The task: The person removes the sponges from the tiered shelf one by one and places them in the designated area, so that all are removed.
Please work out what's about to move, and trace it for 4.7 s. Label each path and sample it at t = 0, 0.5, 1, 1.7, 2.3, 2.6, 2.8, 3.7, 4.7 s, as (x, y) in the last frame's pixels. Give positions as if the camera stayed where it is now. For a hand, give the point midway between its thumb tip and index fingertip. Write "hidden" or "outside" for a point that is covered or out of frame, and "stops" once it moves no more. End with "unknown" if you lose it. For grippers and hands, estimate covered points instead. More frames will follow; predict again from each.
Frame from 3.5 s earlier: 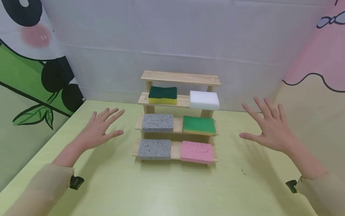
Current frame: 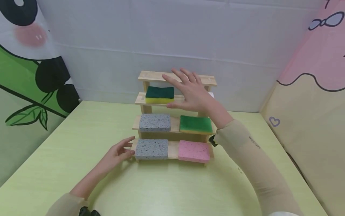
dark green and yellow sponge: (160, 95) (160, 95) (160, 95) (160, 95) (159, 95) (159, 95) (158, 96) (158, 96) (168, 92)

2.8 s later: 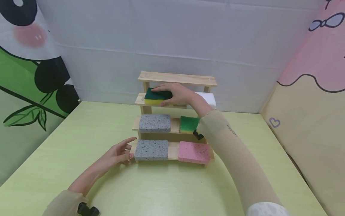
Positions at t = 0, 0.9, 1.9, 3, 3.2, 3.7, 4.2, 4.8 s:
dark green and yellow sponge: (158, 97) (158, 97) (168, 92) (209, 94) (217, 95) (231, 103) (233, 106) (234, 105)
right hand: (151, 98) (156, 100) (168, 96) (212, 97) (220, 98) (232, 108) (235, 111) (236, 110)

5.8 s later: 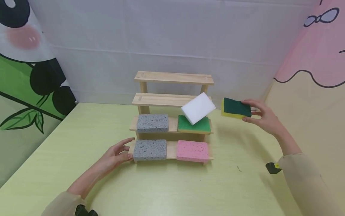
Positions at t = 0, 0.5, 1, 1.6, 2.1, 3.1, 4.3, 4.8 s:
dark green and yellow sponge: (236, 108) (232, 116) (227, 122) (224, 129) stops
right hand: (237, 111) (231, 117) (227, 122) (224, 128) (221, 127) (223, 116) (200, 106) (197, 107)

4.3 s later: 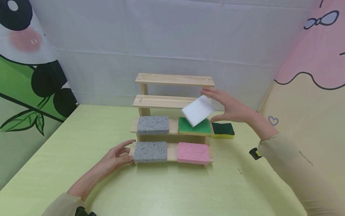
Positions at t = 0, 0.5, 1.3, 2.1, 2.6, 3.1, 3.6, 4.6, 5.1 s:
white foam sponge: (198, 110) (199, 112) (199, 110) (203, 104) (209, 100) (217, 99) (226, 99) (248, 102) (254, 107)
right hand: (201, 107) (197, 109) (197, 108) (201, 103) (207, 99) (215, 98) (224, 98) (245, 101) (252, 107)

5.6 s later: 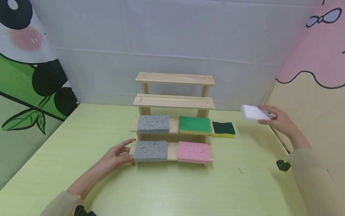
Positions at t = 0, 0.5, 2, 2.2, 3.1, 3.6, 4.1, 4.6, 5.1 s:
white foam sponge: (256, 113) (255, 120) (250, 130) stops
right hand: (253, 113) (251, 120) (248, 130) (248, 130) (249, 119) (245, 108) (231, 98) (205, 99) (182, 106)

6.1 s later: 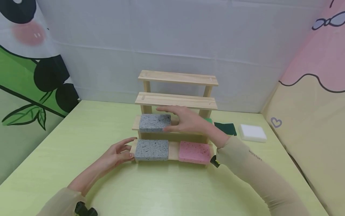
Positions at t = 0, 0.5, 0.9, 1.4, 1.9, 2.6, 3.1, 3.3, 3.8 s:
gray speckled sponge: (155, 123) (155, 123) (155, 123) (155, 123) (155, 123) (155, 124) (164, 125) (167, 127) (179, 130)
right hand: (155, 120) (154, 122) (154, 123) (154, 123) (154, 124) (155, 125) (163, 127) (168, 129) (180, 134)

